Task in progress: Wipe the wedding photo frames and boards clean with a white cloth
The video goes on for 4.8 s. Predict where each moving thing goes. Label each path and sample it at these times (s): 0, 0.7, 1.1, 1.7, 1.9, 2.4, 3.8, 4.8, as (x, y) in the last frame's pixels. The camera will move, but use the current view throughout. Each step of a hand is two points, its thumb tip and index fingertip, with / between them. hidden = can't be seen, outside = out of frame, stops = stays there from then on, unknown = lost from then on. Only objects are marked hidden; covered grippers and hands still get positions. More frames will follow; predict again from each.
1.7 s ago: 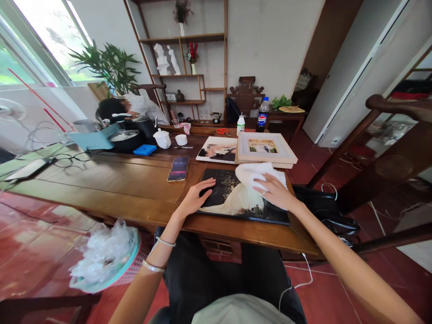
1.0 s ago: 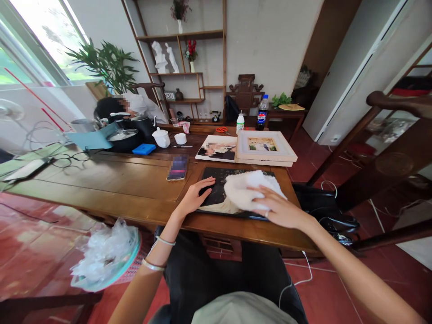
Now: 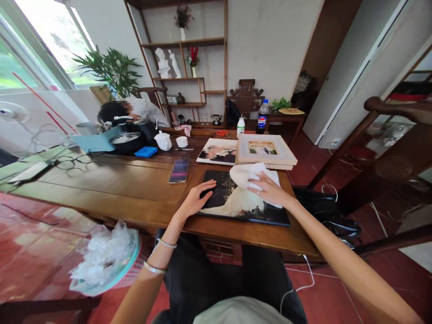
white cloth: (254, 180) (240, 197) (262, 193) (260, 176) (255, 193) (244, 175) (241, 177) (257, 201)
right hand: (248, 190)/(243, 184) (246, 221)/(234, 215) (265, 214)/(254, 210) (256, 185)/(250, 181) (257, 213)/(244, 209) (244, 188)/(233, 181) (232, 180)/(228, 174) (259, 222)/(248, 219)

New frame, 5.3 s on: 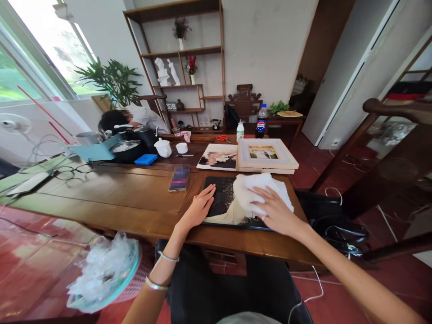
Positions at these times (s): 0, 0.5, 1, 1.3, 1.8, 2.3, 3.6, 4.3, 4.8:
white cloth: (260, 194) (262, 187) (251, 214) (264, 186) (248, 218) (254, 197) (260, 184) (248, 191) (241, 218)
right hand: (258, 213)/(249, 208) (259, 200)/(254, 195) (258, 243)/(247, 238) (261, 200)/(256, 195) (255, 247)/(244, 241) (256, 222)/(246, 217) (257, 196)/(250, 192) (249, 209)/(240, 204) (244, 248)/(233, 241)

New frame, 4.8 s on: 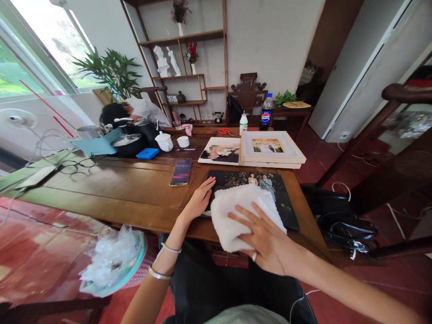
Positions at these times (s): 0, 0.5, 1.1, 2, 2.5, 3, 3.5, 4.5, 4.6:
white cloth: (243, 214) (238, 200) (250, 177) (270, 195) (265, 181) (260, 208) (266, 175) (257, 176) (256, 191)
right hand: (247, 246)/(235, 238) (239, 221)/(227, 212) (244, 180)/(240, 173) (270, 217)/(263, 213) (266, 194)/(259, 186) (267, 236)/(258, 232) (263, 185)/(258, 178) (252, 189)/(246, 184) (255, 211)/(246, 208)

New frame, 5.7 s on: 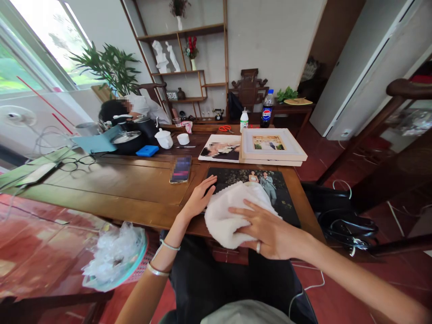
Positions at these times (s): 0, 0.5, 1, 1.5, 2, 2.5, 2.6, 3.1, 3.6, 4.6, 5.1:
white cloth: (238, 212) (231, 169) (264, 174) (256, 213) (266, 182) (257, 187) (260, 175) (260, 211) (257, 176) (237, 200) (254, 182)
right hand: (242, 243)/(228, 236) (221, 172)/(218, 166) (262, 177)/(258, 172) (270, 242)/(261, 235) (266, 197)/(260, 192) (265, 201)/(258, 193) (263, 183)/(257, 177) (270, 241)/(259, 232) (251, 183)/(246, 177) (240, 227)/(230, 222) (255, 188)/(248, 184)

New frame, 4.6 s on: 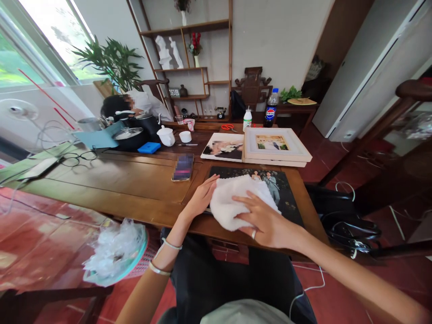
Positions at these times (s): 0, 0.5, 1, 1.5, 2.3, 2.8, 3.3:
white cloth: (240, 201) (258, 183) (235, 171) (274, 188) (267, 180) (266, 184) (262, 193)
right hand: (243, 228)/(233, 222) (259, 189)/(251, 185) (231, 175)/(226, 167) (276, 203)/(269, 193) (269, 194)/(262, 186) (270, 191)/(262, 189) (270, 218)/(261, 213)

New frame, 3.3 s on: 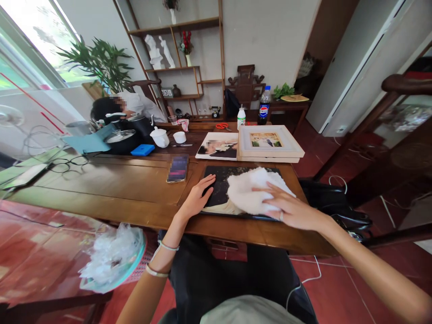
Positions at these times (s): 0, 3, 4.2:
white cloth: (257, 190) (398, 198) (281, 194)
dark wedding photo board with white back: (244, 192) (245, 201) (243, 190)
left hand: (214, 188)/(219, 178) (204, 187)/(204, 189) (214, 190)/(210, 181)
right hand: (265, 214)/(256, 210) (354, 210)/(381, 199) (292, 218)/(274, 210)

